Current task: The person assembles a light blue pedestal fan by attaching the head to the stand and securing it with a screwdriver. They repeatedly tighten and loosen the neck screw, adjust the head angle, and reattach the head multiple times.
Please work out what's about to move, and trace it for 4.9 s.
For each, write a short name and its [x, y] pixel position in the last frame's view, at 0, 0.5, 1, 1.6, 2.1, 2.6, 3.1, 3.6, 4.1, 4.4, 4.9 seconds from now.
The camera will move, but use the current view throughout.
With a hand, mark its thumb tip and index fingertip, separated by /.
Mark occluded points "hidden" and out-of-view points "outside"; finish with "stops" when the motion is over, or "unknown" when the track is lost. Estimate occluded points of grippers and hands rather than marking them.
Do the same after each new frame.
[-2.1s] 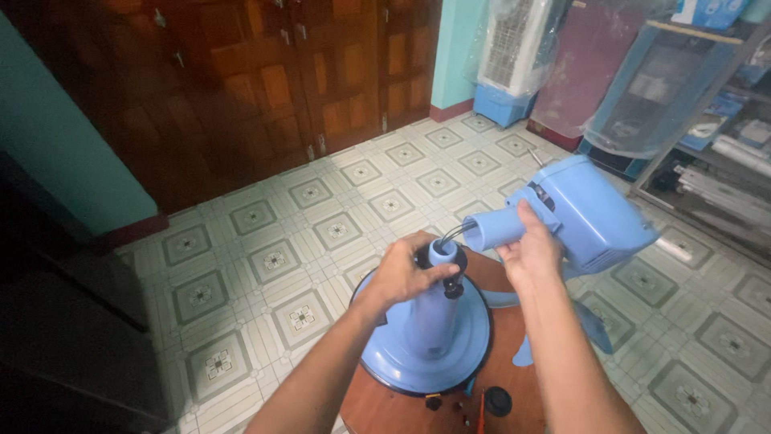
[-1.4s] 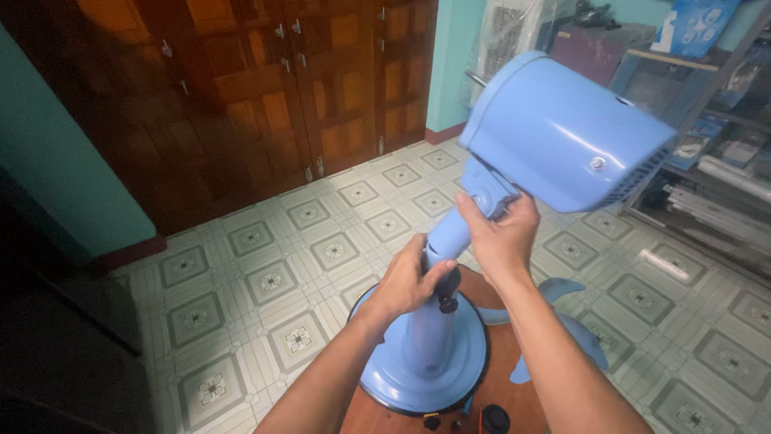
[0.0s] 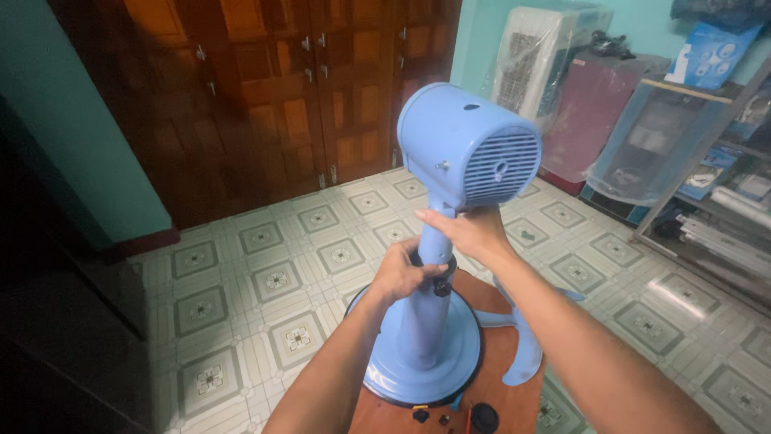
light blue fan motor head: [465, 151] [465, 140] [470, 136] [465, 146] stops
left hand: [444, 270]/[442, 248] [446, 265]/[439, 242] [448, 271]/[442, 258] [448, 269]/[441, 256] [444, 270]/[443, 262] [441, 272]/[439, 263] stops
right hand: [420, 213]/[439, 200] [424, 200]/[438, 187] [427, 198]/[441, 182] [422, 202]/[439, 195] [462, 260]/[467, 263] [451, 286]/[432, 313] [444, 288]/[430, 313] [437, 288]/[430, 320] [434, 287]/[431, 308] [428, 295]/[444, 304] [434, 290]/[444, 302]

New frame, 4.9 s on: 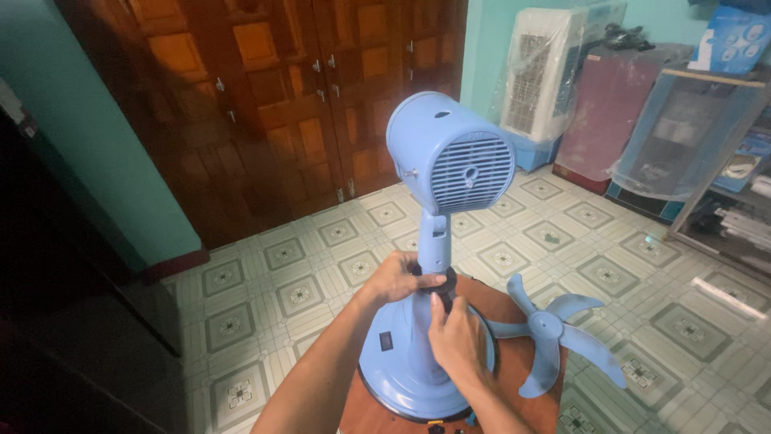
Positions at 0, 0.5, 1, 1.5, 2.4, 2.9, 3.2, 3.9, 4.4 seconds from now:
right hand: [436, 295]/[448, 307] [452, 291]/[432, 309] [446, 289]/[433, 310] [433, 295]/[438, 309] [437, 293]/[460, 288] [441, 292]/[464, 290] [444, 287]/[474, 277] [438, 298]/[443, 306] [413, 232]/[426, 225]

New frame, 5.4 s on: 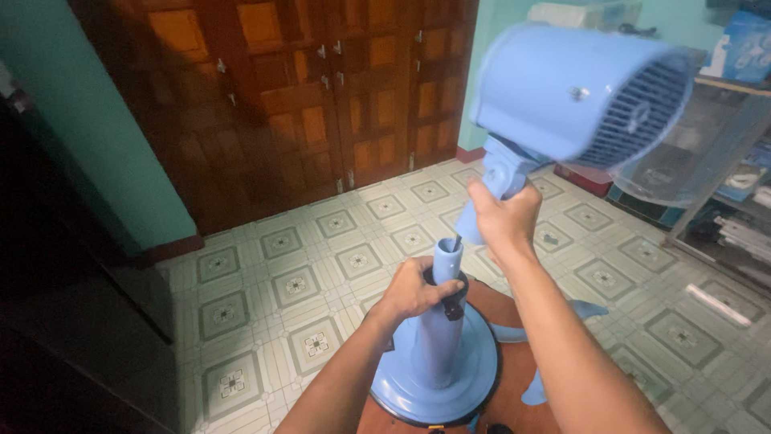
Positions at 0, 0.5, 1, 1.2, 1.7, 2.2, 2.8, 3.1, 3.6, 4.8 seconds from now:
light blue fan motor head: [572, 102] [579, 259] [537, 308] [532, 328] [515, 342] [484, 334] [499, 349] stops
left hand: [459, 286]/[452, 278] [469, 266]/[457, 251] [465, 276]/[453, 265] [465, 293]/[452, 271] [466, 300]/[456, 272] [466, 300]/[452, 269] [456, 373]/[410, 296] outside/[386, 370] outside outside
right hand: [473, 180]/[481, 181] [514, 235]/[502, 238] [504, 265]/[477, 272] [512, 288]/[483, 298] [511, 308]/[476, 318] [498, 318]/[470, 341] [498, 369]/[544, 338] outside/[602, 423] outside outside

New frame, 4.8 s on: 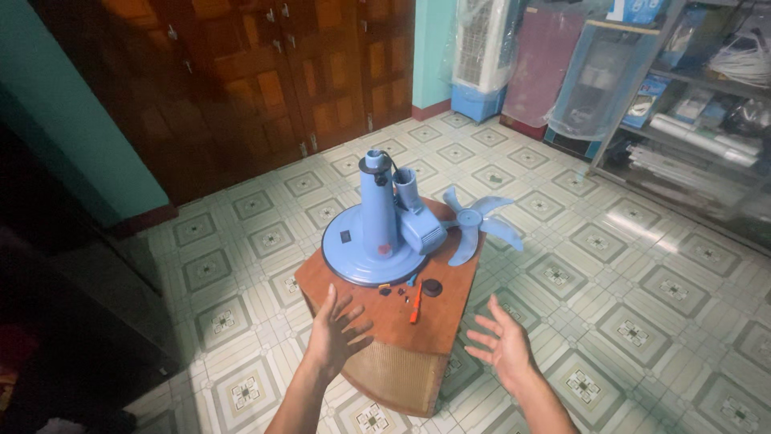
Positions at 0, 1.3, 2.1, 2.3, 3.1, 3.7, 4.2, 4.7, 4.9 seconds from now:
left hand: [329, 289]/[349, 296] [337, 274]/[349, 280] [332, 274]/[344, 279] [331, 274]/[343, 278] [321, 266]/[335, 272] [333, 262]/[332, 261] [367, 199]/[351, 178] [384, 176]/[378, 164] [384, 177]/[380, 165]
right hand: [495, 301]/[494, 308] [491, 294]/[492, 295] [484, 294]/[486, 294] [482, 293]/[485, 294] [467, 289]/[469, 288] [443, 289]/[461, 290] [431, 228]/[426, 239] [435, 197]/[406, 219] [426, 203]/[410, 206]

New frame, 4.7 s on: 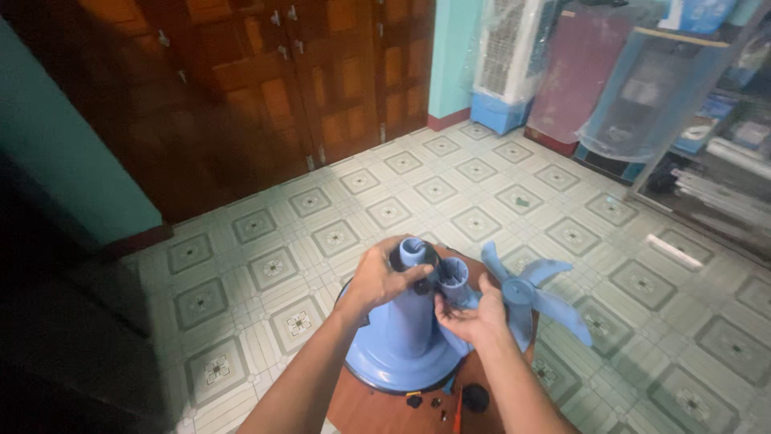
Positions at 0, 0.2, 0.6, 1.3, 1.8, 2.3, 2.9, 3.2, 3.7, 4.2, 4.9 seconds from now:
light blue fan motor head: [458, 295] [460, 296] [500, 287] [557, 167] [517, 102] [463, 110] [436, 122] [437, 118] [431, 127] [426, 132] [426, 132]
left hand: [428, 269]/[417, 245] [428, 268]/[420, 246] [428, 265]/[418, 242] [422, 263]/[411, 232] [416, 250]/[407, 225] [417, 250]/[412, 231] [426, 258]/[417, 233] [427, 255]/[420, 243] stops
right hand: [486, 272]/[445, 297] [471, 274]/[450, 276] [478, 261]/[464, 260] [475, 177]/[495, 172] [412, 174]/[447, 139] [391, 186]/[410, 194] [392, 188]/[406, 185] [398, 189]/[406, 188] [394, 194]/[402, 189] [419, 228]/[424, 208] [414, 280]/[430, 286]

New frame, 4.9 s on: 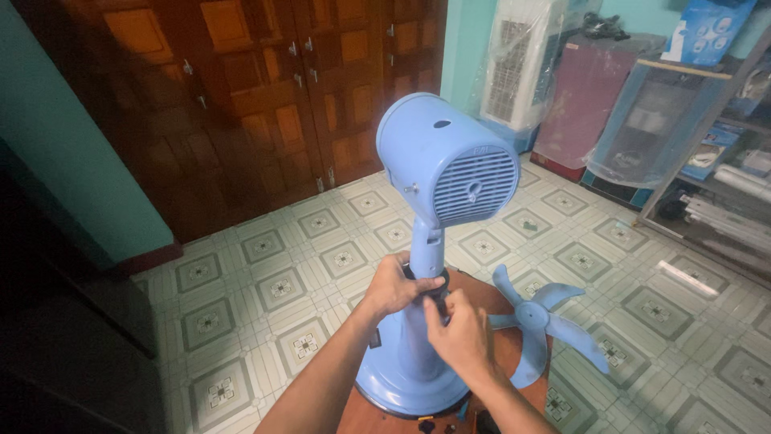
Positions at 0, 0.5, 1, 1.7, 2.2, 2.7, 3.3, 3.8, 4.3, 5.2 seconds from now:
black locking knob: [441, 307] [437, 307] [438, 304] [435, 308] [436, 308] [441, 303] [433, 304] [436, 298] [423, 301] [420, 307]
left hand: [442, 282]/[434, 266] [441, 284]/[433, 267] [440, 285]/[433, 268] [440, 286]/[433, 270] [441, 286]/[434, 272] [443, 286]/[436, 271] [442, 284]/[435, 270] [438, 279]/[429, 268] [432, 283]/[424, 272] [424, 286]/[419, 272]
right hand: [430, 304]/[445, 310] [423, 309]/[446, 307] [433, 297]/[441, 313] [440, 298]/[436, 318] [441, 295]/[427, 316] [432, 300]/[440, 317] [447, 294]/[427, 319] [429, 290]/[433, 303] [437, 287]/[419, 306] [426, 267]/[452, 254]

